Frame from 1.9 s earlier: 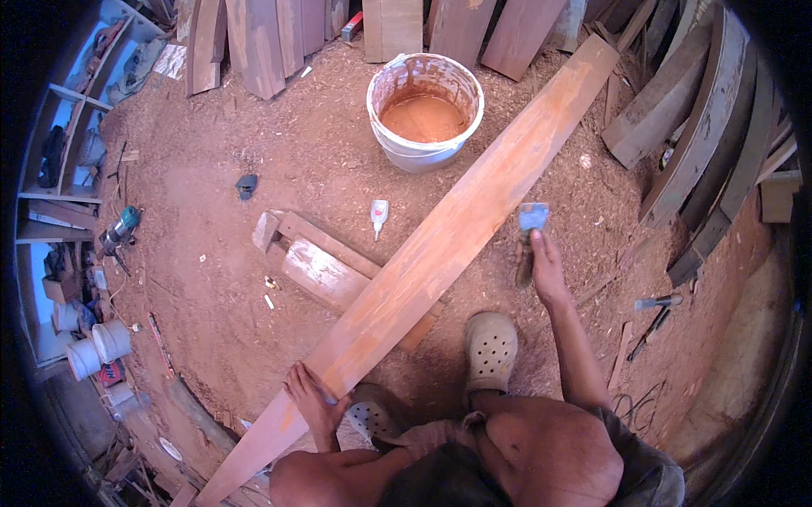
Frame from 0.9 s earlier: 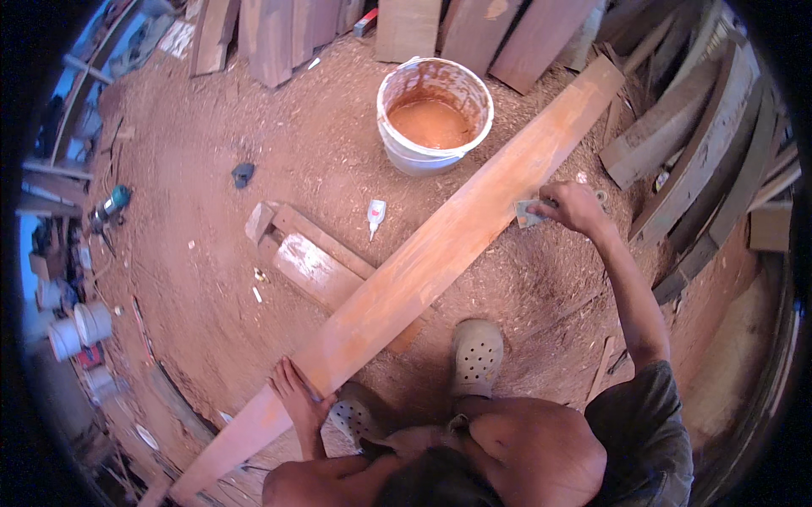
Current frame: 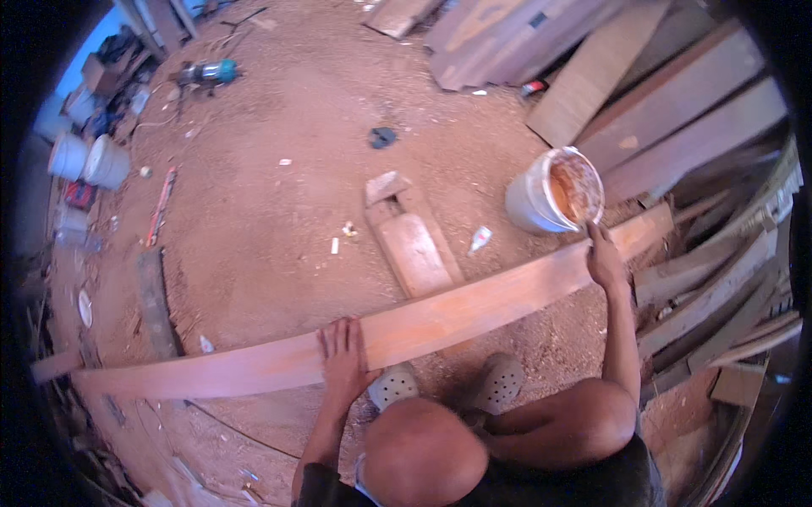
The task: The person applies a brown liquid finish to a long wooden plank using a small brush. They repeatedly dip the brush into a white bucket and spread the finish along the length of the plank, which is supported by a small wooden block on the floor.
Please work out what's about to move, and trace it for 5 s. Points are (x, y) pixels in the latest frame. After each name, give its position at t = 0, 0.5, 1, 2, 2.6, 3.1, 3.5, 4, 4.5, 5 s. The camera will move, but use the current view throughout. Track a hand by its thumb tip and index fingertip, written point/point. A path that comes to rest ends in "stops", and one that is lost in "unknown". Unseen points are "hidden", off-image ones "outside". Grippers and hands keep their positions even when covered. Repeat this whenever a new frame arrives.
long wooden plank: (400, 333) (340, 349) (361, 324) (448, 322) (451, 320) (451, 320) (451, 320) (451, 320) (450, 319) (436, 321)
putty knife with wooden handle: (593, 232) hidden hidden (617, 188) (545, 179) (547, 198) (563, 222) (565, 222) (560, 220) (603, 196)
left hand: (382, 370)/(354, 319) (388, 358)/(364, 311) (400, 357)/(364, 305) (490, 335)/(477, 271) (532, 356)/(516, 338) (545, 352)/(535, 337) (551, 337)/(541, 320) (550, 338)/(541, 323) (500, 287)/(485, 273) (483, 287)/(472, 280)
right hand: (600, 246)/(594, 224) (519, 249)/(509, 229) (535, 230)/(521, 209) (626, 206)/(618, 193) (553, 188)/(548, 188) (558, 203)/(553, 204) (572, 220)/(569, 218) (574, 216)/(573, 220) (563, 221)/(561, 219) (618, 191)/(609, 201)

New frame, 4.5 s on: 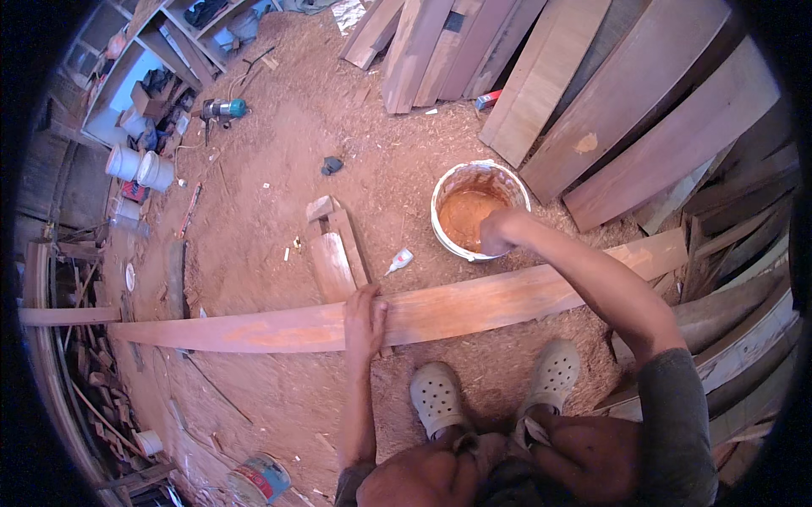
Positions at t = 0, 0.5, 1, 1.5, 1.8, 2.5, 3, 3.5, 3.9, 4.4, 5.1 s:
putty knife with wooden handle: (486, 241) (527, 208) (560, 218) (492, 232) (478, 195) (503, 207) (502, 254) (605, 302) (599, 306) (611, 307) (620, 300)
left hand: (382, 306)/(372, 291) (378, 305)/(372, 297) (377, 304)/(371, 297) (380, 305)/(372, 299) (383, 306)/(374, 299) (378, 305)/(371, 299) (363, 307)/(360, 300) stops
right hand: (485, 241)/(493, 239) (548, 199)/(539, 215) (548, 226)/(541, 217) (494, 229)/(500, 229) (486, 202)/(490, 202) (517, 198)/(508, 204) (524, 274)/(508, 257) (602, 316)/(604, 292) (601, 328)/(602, 303) (616, 324)/(615, 301) (621, 319)/(624, 297)

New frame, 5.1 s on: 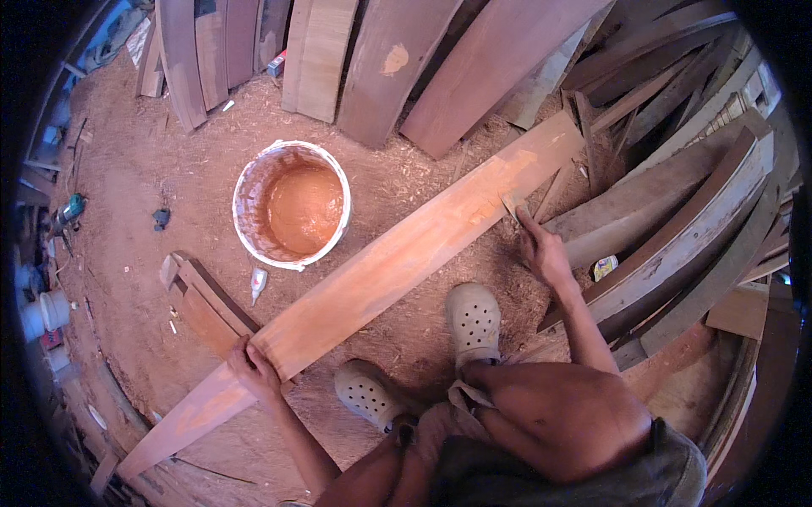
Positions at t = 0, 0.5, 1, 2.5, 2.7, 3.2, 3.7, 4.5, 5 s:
long wooden plank: (254, 369) (254, 368) (255, 367) (241, 378) (258, 352) (264, 343) (251, 367) (259, 367) (262, 361)
putty knife with wooden handle: (519, 215) (520, 198) (488, 277) hidden hidden hidden hidden (541, 232) (513, 208)
left hand: (249, 346)/(245, 338) (251, 347)/(246, 338) (255, 343)/(251, 335) (393, 290)/(376, 244) (418, 270)/(404, 230) (428, 268)/(415, 219) (367, 319)/(353, 278) (282, 327)/(273, 321) (282, 322)/(270, 316)
right hand: (529, 236)/(523, 211) (526, 207)/(517, 194) (486, 278)/(480, 267) (591, 178)/(590, 156) (576, 188)/(572, 167) (593, 181)/(593, 153) (577, 221)/(578, 190) (543, 247)/(543, 221) (521, 219)/(516, 196)

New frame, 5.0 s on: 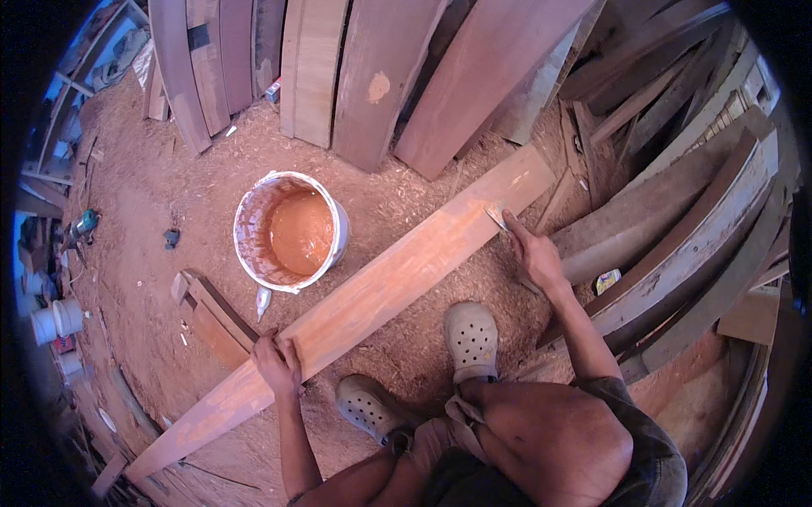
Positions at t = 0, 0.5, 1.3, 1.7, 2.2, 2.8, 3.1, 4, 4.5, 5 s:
putty knife with wooden handle: (507, 227) (529, 225) (529, 215) (533, 189) (501, 215) (521, 219) (506, 209) (526, 191) (531, 180) (534, 182)
right hand: (516, 238)/(510, 215) (536, 231)/(531, 214) (534, 221)/(534, 204) (528, 192)/(533, 188) (496, 225)/(500, 216) (517, 229)/(515, 207) (510, 215)/(508, 195) (525, 194)/(522, 177) (532, 184)/(533, 170) (534, 185)/(536, 172)

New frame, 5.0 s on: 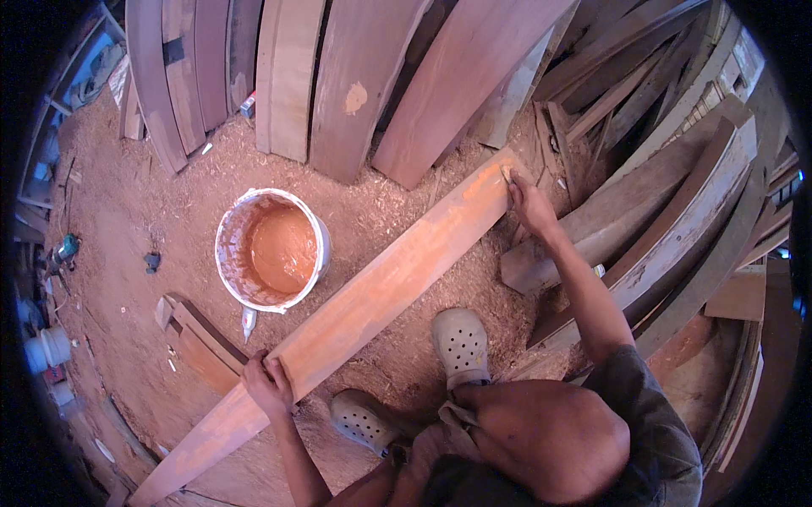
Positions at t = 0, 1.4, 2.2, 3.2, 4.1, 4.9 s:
putty knife with wooden handle: (513, 184) (467, 228) (537, 159) (533, 164) (521, 162) (516, 212)
right hand: (513, 187)/(514, 174) (458, 224)/(468, 222) (533, 152)/(537, 142) (530, 163)/(536, 152) (517, 160)/(520, 149) (517, 212)/(512, 197)

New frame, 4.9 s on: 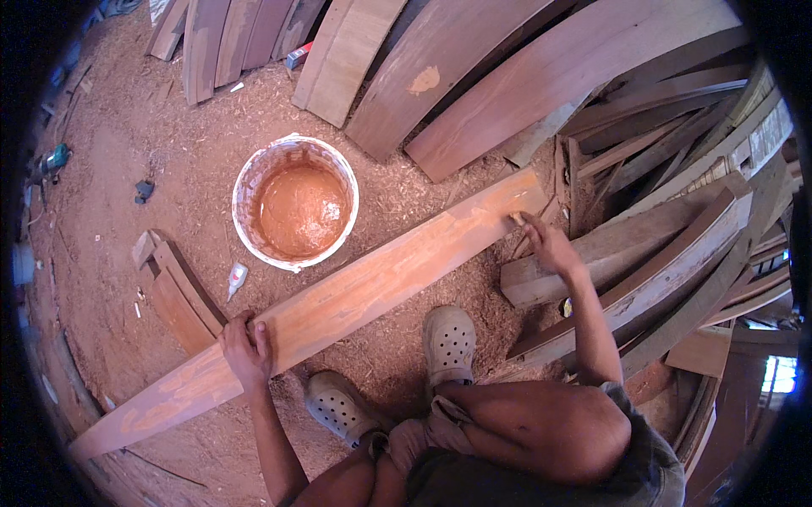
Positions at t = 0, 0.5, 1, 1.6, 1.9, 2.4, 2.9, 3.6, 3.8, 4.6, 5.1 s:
long wooden plank: (235, 364) (241, 359) (240, 346) (239, 344) (238, 346) (240, 346) (238, 349) (237, 345) (241, 343) (205, 370) (205, 370)
putty knife with wooden handle: (527, 227) (513, 251) (513, 248) (497, 226) (511, 220) (514, 216) (524, 214) (529, 198) (516, 210) (469, 304) (479, 297)
left hand: (259, 322)/(249, 316) (316, 356)/(272, 312) (300, 341)/(253, 296) (303, 341)/(259, 295) (299, 342)/(258, 294) (300, 342)/(260, 295) (296, 346)/(258, 295) (303, 344)/(264, 293) (305, 345)/(264, 294) (322, 357)/(282, 331) (351, 400)/(344, 405)
right hand: (529, 227)/(525, 212) (513, 259)/(513, 235) (513, 253)/(516, 230) (500, 232)/(502, 209) (511, 227)/(511, 206) (516, 220)/(515, 204) (525, 213)/(525, 199) (525, 193)/(529, 196) (509, 201)/(513, 202) (467, 284)/(452, 285) (480, 268)/(467, 301)

